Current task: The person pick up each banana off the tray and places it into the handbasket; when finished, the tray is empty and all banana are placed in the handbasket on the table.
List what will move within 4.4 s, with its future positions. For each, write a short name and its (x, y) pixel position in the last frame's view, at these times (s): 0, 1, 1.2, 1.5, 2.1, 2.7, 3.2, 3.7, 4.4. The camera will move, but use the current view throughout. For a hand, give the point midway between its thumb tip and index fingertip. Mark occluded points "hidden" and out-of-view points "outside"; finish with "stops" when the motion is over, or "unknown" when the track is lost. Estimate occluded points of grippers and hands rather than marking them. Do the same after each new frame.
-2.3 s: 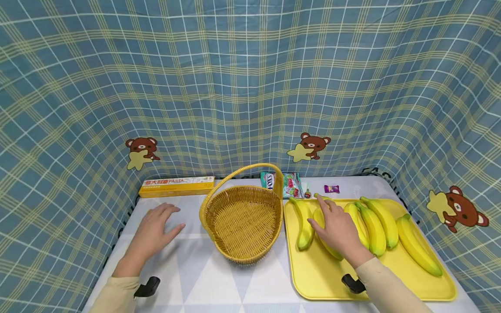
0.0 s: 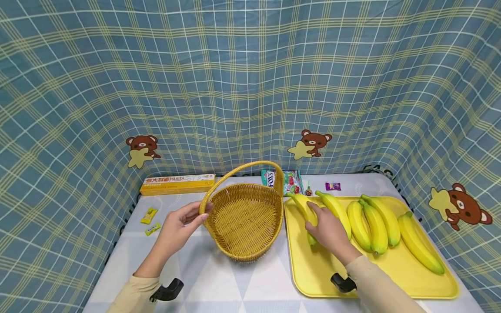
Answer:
yellow banana: (308, 215) (281, 214) (267, 210) (250, 214) (235, 226) stops
right hand: (306, 213) (277, 212) (263, 210) (246, 216) (231, 226) (230, 227) (235, 223) (269, 216) (328, 212)

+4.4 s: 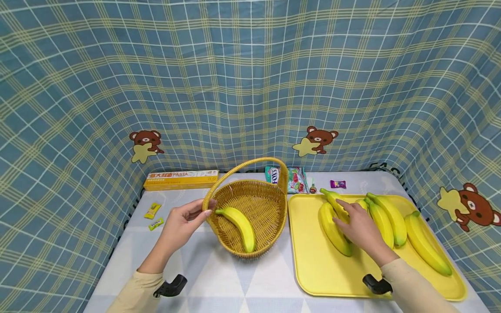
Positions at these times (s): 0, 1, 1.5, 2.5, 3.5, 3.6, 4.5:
yellow banana: (339, 209) (336, 212) (334, 209) (285, 209) (254, 211) (254, 211) (252, 217)
right hand: (333, 211) (337, 210) (334, 206) (283, 206) (247, 209) stops

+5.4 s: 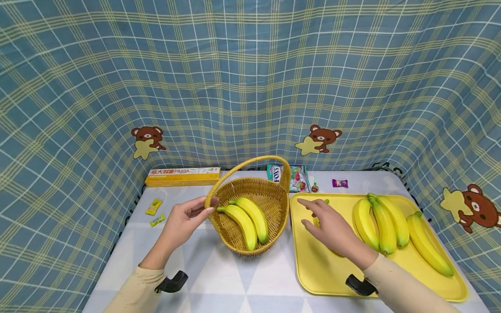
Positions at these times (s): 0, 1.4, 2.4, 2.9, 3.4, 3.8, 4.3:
yellow banana: (385, 226) (375, 225) (356, 214) (325, 212) (287, 202) (267, 197) (261, 201)
right hand: (298, 211) (376, 222) (353, 212) (321, 207) (284, 200) (263, 195) (257, 200)

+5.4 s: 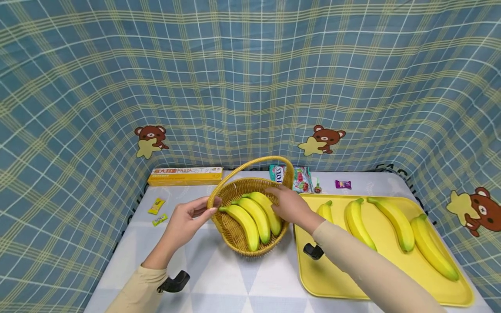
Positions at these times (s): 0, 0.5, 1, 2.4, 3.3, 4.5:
yellow banana: (399, 221) (399, 221) (399, 221) (391, 221) (375, 212) (272, 211)
right hand: (267, 198) (291, 204) (342, 207) (392, 220) (373, 212) (268, 211)

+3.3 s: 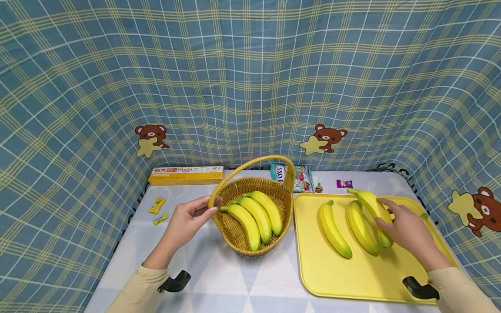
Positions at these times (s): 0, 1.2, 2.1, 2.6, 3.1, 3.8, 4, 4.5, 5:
yellow banana: (377, 212) (274, 211) (243, 217) (244, 217) stops
right hand: (375, 211) (269, 210) (237, 216) (236, 217) (241, 215) (271, 215) (290, 214) (337, 216) (353, 223)

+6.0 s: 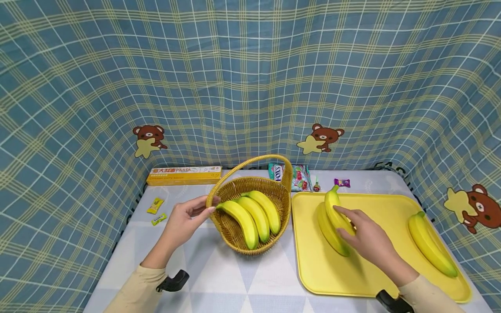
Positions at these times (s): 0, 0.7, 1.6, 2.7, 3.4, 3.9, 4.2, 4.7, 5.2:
yellow banana: (336, 216) (283, 212) (253, 206) (255, 208) stops
right hand: (334, 219) (284, 220) (250, 210) (257, 209) (290, 213) (317, 217) (323, 223) stops

